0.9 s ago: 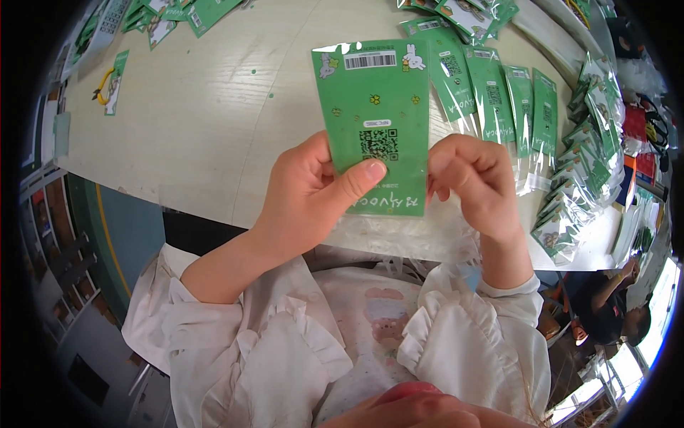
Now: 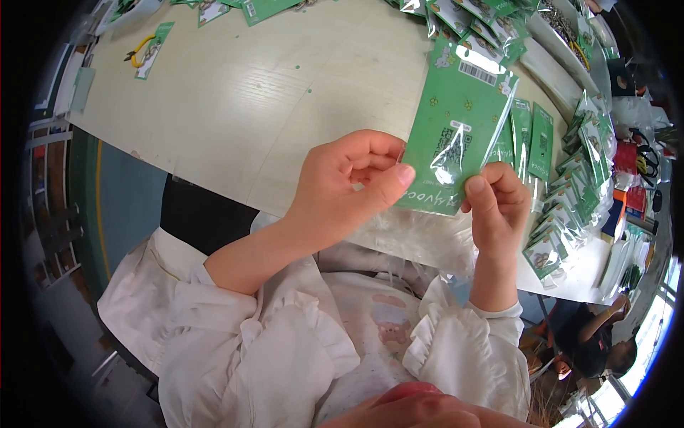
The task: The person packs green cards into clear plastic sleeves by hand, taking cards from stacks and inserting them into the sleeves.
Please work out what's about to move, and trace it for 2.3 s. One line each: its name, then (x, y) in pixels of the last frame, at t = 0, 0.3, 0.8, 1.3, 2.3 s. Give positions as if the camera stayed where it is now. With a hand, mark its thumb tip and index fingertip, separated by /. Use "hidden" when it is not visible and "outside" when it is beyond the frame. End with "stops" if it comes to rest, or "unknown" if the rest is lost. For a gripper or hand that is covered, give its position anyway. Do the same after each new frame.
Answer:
green card in clear plastic sleeve: (458, 126) (461, 141) (476, 140) (448, 130) hidden
left hand: (401, 162)/(405, 155) (405, 164)/(398, 177) (381, 153)/(404, 150) (394, 147)/(399, 157) (281, 137)/(298, 129)
right hand: (473, 180)/(470, 184) (473, 199)/(473, 203) (487, 197)/(486, 205) (477, 180)/(474, 188) outside

